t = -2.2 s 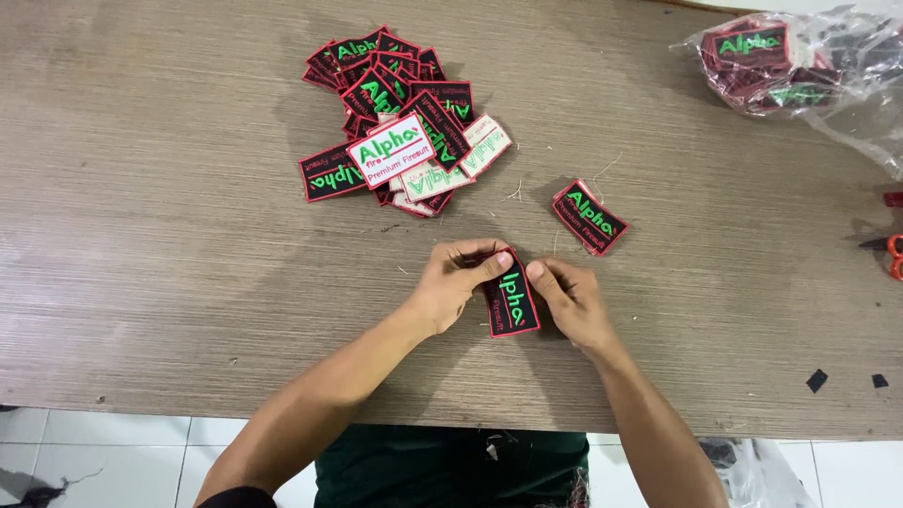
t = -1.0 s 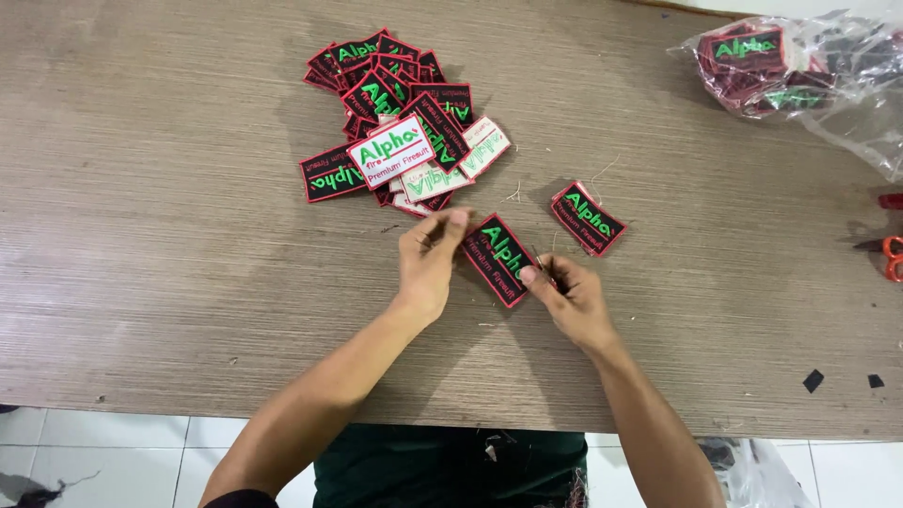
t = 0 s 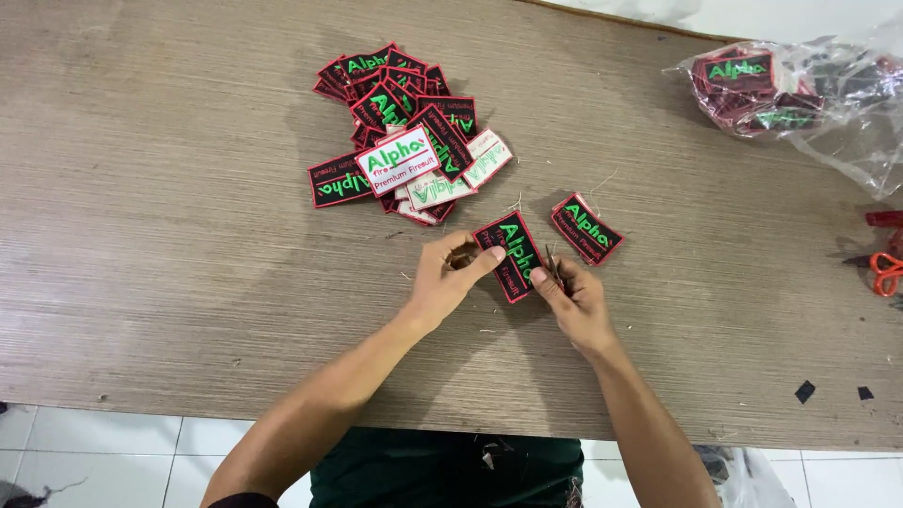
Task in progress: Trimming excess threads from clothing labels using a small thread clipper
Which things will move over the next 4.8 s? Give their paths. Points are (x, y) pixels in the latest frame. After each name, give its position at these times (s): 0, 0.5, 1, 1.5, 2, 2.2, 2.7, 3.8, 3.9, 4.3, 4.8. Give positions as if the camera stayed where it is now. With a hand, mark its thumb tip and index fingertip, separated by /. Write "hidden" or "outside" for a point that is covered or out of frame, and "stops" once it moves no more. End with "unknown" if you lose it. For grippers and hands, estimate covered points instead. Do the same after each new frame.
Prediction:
small red-handled thread clipper: (555, 270) (586, 255) (574, 261) (579, 259) (549, 271) (547, 268) (547, 267) (545, 276) stops
left hand: (500, 251)/(486, 260) (501, 259)/(498, 263) (495, 257)/(497, 247) (511, 271)/(509, 256) (497, 255)/(493, 236) (511, 256)/(503, 232) (511, 266)/(505, 242) (512, 263)/(510, 238) (511, 267)/(510, 240) (511, 265)/(508, 231) (509, 270)/(506, 243)
right hand: (529, 267)/(531, 279) (572, 254)/(559, 257) (553, 261)/(555, 269) (572, 258)/(591, 243) (537, 277)/(558, 262) (532, 272)/(550, 257) (532, 270)/(548, 256) (527, 275)/(547, 266) (530, 278)/(546, 272) (528, 277)/(546, 270) (532, 274)/(552, 267)

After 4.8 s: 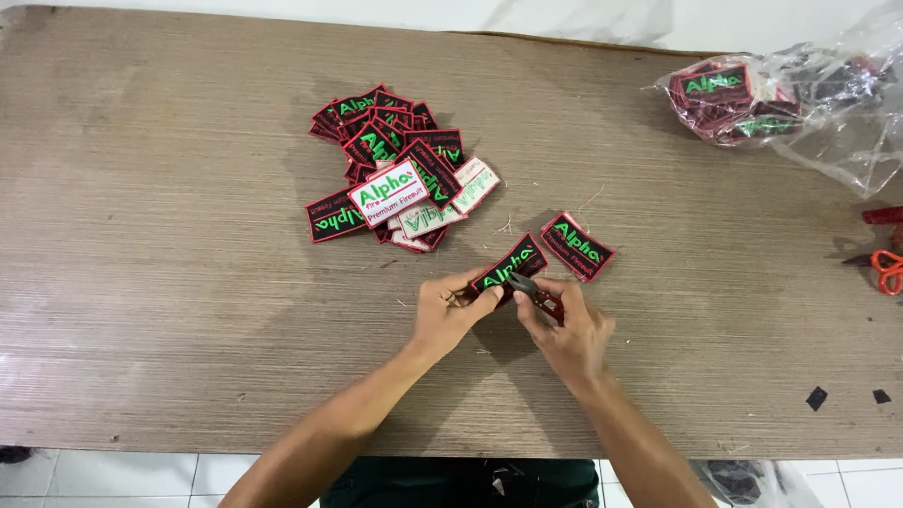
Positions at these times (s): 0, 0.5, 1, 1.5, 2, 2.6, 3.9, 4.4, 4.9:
black Alpha label with red border: (508, 271) (505, 269) (508, 273) (509, 275) (510, 264) (513, 261) (522, 272) (401, 189) (352, 219)
small red-handled thread clipper: (538, 295) (536, 294) (535, 297) (533, 298) (539, 292) (532, 290) (573, 294) (619, 269) (621, 263)
left hand: (499, 292)/(495, 266) (498, 286)/(493, 260) (495, 291)/(490, 260) (496, 292)/(489, 257) (497, 285)/(490, 264) (499, 285)/(496, 255) (476, 274)/(499, 269) (409, 222)/(390, 203) (500, 286)/(492, 254)
right hand: (520, 294)/(540, 286) (518, 293)/(540, 284) (515, 295)/(536, 287) (514, 298)/(534, 290) (525, 292)/(544, 284) (523, 292)/(539, 281) (553, 277)/(559, 285) (614, 248)/(608, 249) (593, 250)/(613, 261)

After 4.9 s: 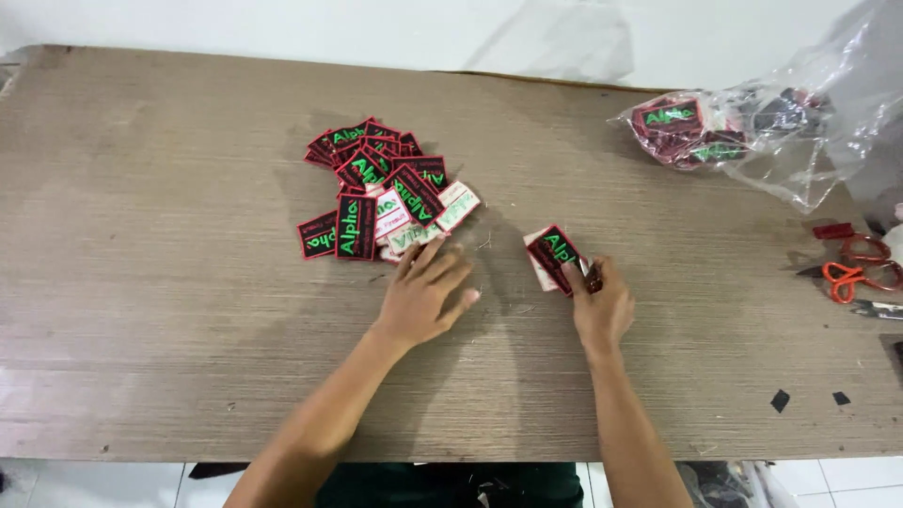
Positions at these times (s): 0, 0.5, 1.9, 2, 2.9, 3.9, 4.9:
black Alpha label with red border: (559, 258) (532, 264) (467, 312) (469, 313) (458, 310) (457, 317) (461, 285)
small red-handled thread clipper: (591, 275) (563, 289) (498, 309) (502, 306) (534, 278) (517, 295) (537, 330)
left hand: (479, 295)/(472, 266) (520, 321)/(492, 259) (458, 284)/(455, 313) (459, 282)/(455, 317) (464, 286)/(473, 286) (469, 295)/(478, 285) (442, 266)/(446, 257)
right hand: (565, 263)/(584, 274) (550, 266)/(551, 279) (468, 309)/(479, 294) (475, 295)/(477, 299) (533, 278)/(522, 274) (500, 288)/(508, 284) (517, 348)/(521, 339)

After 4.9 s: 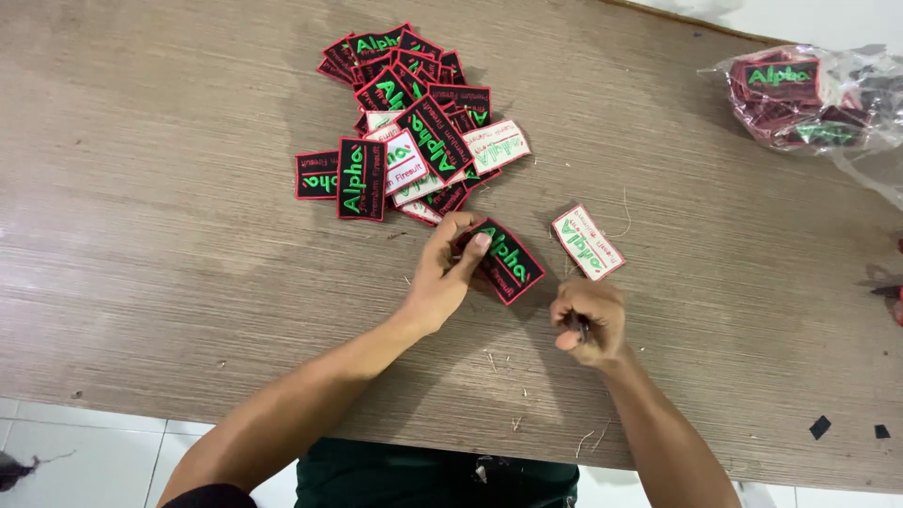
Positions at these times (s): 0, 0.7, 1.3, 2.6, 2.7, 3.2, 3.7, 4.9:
black Alpha label with red border: (501, 261) (515, 257) (499, 245) (510, 255) (510, 256) (493, 240) stops
small red-handled thread clipper: (581, 326) (588, 286) (572, 283) (575, 292) (590, 287) (599, 299) (562, 279) (562, 287)
left hand: (481, 235)/(485, 223) (520, 282)/(508, 233) (518, 270)/(520, 266) (515, 284)/(516, 273) (516, 284)/(515, 274) (506, 264)/(506, 261) (510, 267)/(509, 261) (514, 269)/(508, 257)
right hand: (558, 346)/(557, 328) (557, 262)/(550, 268) (547, 286)/(568, 274) (546, 286)/(568, 284) (562, 281)/(572, 272) (628, 301)/(569, 279) (545, 277)/(561, 270) (545, 283)/(563, 277)

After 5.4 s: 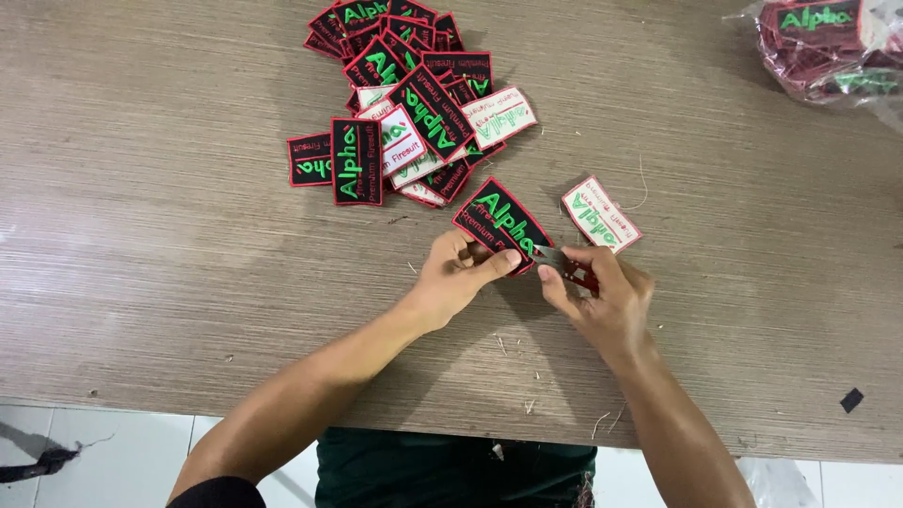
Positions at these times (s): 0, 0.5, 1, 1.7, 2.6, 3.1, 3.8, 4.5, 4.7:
small red-handled thread clipper: (570, 268) (586, 273) (596, 273) (589, 268) (593, 262) (571, 265) (582, 268) (570, 275) (576, 277)
left hand: (520, 256)/(516, 243) (514, 256)/(509, 245) (514, 260)/(507, 254) (518, 264)/(513, 254) (522, 259)/(515, 266) (507, 248)/(512, 248) (516, 254)/(516, 241) (518, 252)/(519, 233) (512, 252)/(511, 235)
right hand: (542, 268)/(567, 255) (561, 265)/(574, 263) (561, 257)/(567, 259) (561, 258)/(575, 256) (567, 245)/(568, 246) (548, 261)/(576, 259) (558, 260)/(577, 259) (544, 273)/(572, 268) (549, 269)/(574, 271)

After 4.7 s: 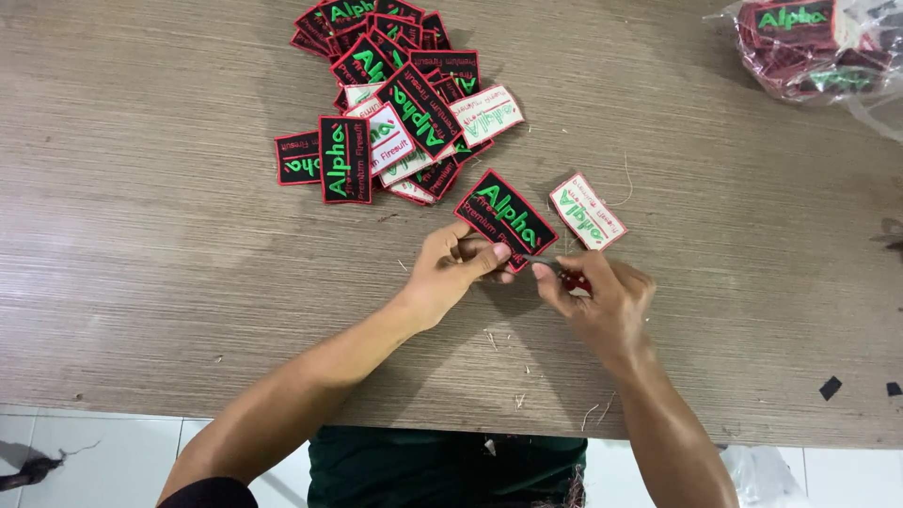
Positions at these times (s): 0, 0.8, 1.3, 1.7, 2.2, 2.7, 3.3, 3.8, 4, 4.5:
black Alpha label with red border: (505, 219) (494, 234) (495, 236) (484, 239) (486, 234) (485, 234) (490, 238) (489, 247) (488, 249) (481, 238)
small red-handled thread clipper: (566, 274) (563, 265) (569, 262) (569, 266) (573, 267) (607, 268) (557, 261) (561, 267) stops
left hand: (503, 250)/(502, 234) (512, 258)/(507, 241) (515, 265)/(508, 250) (514, 261)/(506, 244) (512, 258)/(501, 239) (510, 256)/(501, 238) (505, 255)/(500, 249) (514, 257)/(507, 248) (520, 259)/(512, 251) (513, 252)/(505, 242)
right hand: (539, 267)/(564, 268) (544, 261)/(571, 255) (544, 254)/(573, 248) (540, 260)/(571, 252) (551, 260)/(581, 255) (561, 261)/(603, 238) (540, 262)/(559, 249) (542, 258)/(563, 247) (537, 263)/(556, 251) (540, 264)/(563, 257)

